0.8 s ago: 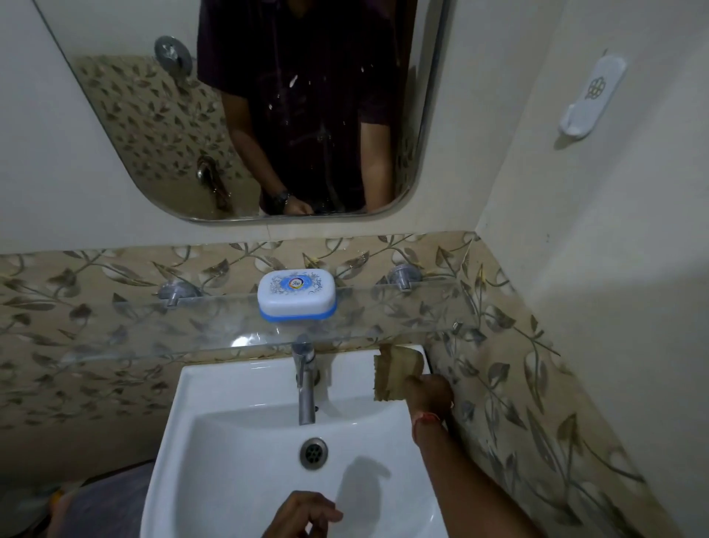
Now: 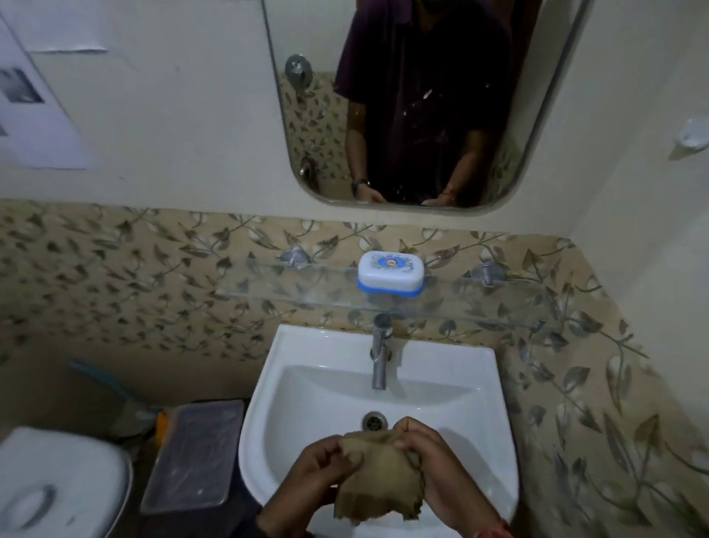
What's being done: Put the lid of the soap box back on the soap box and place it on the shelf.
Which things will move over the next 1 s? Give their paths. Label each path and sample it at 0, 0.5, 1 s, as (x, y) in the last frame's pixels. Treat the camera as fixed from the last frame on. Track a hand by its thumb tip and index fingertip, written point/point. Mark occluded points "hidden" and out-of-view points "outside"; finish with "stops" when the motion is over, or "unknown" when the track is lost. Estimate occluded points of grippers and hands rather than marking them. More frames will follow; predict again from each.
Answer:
olive-brown cloth: (379, 477) (197, 481) (174, 413)
left hand: (360, 453)/(370, 445) (168, 460)/(167, 444) (154, 426)/(166, 403)
right hand: (392, 444)/(398, 449) (216, 482)/(220, 455) (187, 415)/(185, 414)

